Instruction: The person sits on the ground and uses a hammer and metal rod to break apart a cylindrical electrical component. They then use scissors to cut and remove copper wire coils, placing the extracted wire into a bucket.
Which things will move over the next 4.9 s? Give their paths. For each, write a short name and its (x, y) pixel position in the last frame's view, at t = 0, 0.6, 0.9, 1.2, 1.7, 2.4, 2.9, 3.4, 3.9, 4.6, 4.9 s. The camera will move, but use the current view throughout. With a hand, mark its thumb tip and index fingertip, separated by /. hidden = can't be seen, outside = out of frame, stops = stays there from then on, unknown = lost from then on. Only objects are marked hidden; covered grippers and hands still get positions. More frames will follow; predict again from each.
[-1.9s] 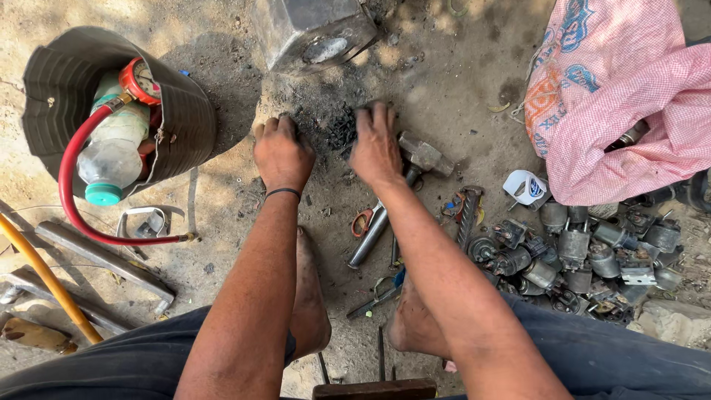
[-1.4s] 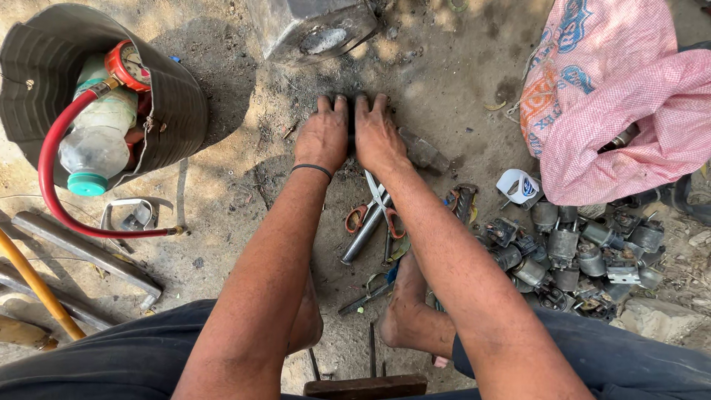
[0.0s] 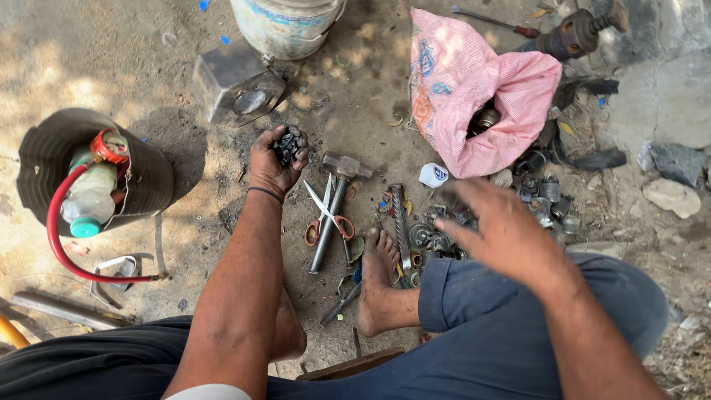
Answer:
handful of black broken fragments: (288, 147) (546, 161) hidden hidden hidden hidden hidden hidden hidden hidden hidden
handful of fine black debris: hidden hidden hidden (318, 175) (288, 160) (285, 161) (289, 159) (287, 160) (260, 163) (244, 166) (263, 173)
left hand: (278, 132)/(288, 135) (552, 142)/(554, 157) outside (335, 105)/(338, 96) (276, 174)/(271, 162) (273, 173)/(265, 145) (277, 172)/(273, 148) (281, 163)/(281, 155) (252, 147)/(259, 149) (232, 150)/(241, 154) (254, 155)/(262, 162)
right hand: (432, 225)/(438, 188) (402, 245)/(400, 239) (436, 268)/(440, 248) (422, 251)/(427, 222) (320, 170)/(324, 153) (307, 163)/(294, 137) (313, 159)/(312, 140) (295, 165)/(288, 148) (268, 145)/(264, 136) (296, 186)/(287, 180) (297, 172)/(293, 164)

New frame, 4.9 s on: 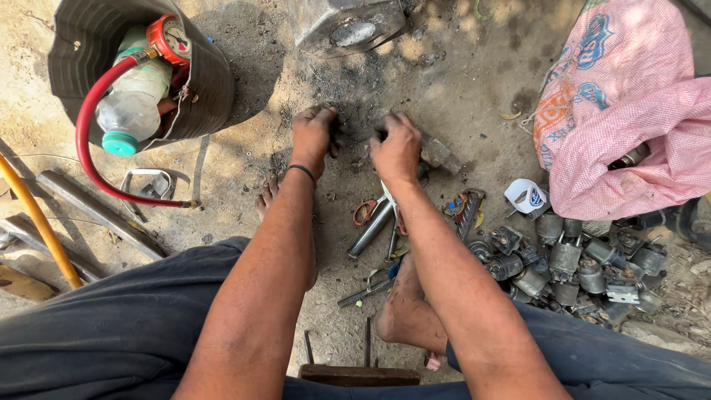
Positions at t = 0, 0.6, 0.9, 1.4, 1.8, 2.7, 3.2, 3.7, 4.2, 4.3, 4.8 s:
orange-handled scissors: (382, 202) (382, 202) (382, 202) (382, 202) (394, 199) (433, 207) (439, 201) (449, 188) outside stops
hexagonal metal block: (350, 24) (350, 24) (350, 24) (350, 24) (350, 24) outside (383, 20) (384, 92) (372, 97) stops
left hand: (331, 105)/(337, 116) (610, 184)/(627, 176) outside (327, 117)/(317, 91) (326, 126)/(328, 118) outside (386, 2)/outside (431, 119)/(425, 106) outside outside outside
right hand: (373, 141)/(372, 131) (462, 167)/(466, 165) (436, 184)/(443, 183) (407, 185)/(422, 185) (382, 204)/(412, 185) (426, 196)/(440, 188) (437, 190)/(449, 183) (446, 177)/(463, 174) outside outside outside

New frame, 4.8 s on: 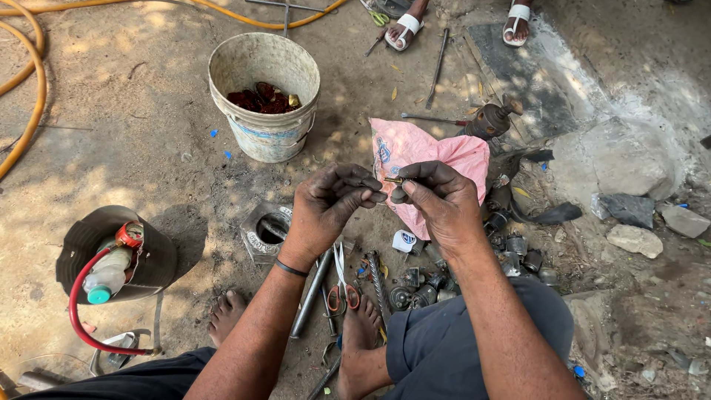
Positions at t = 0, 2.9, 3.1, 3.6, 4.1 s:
small metal part with wire coil: (394, 181) hidden (363, 184) (370, 190) (376, 197)

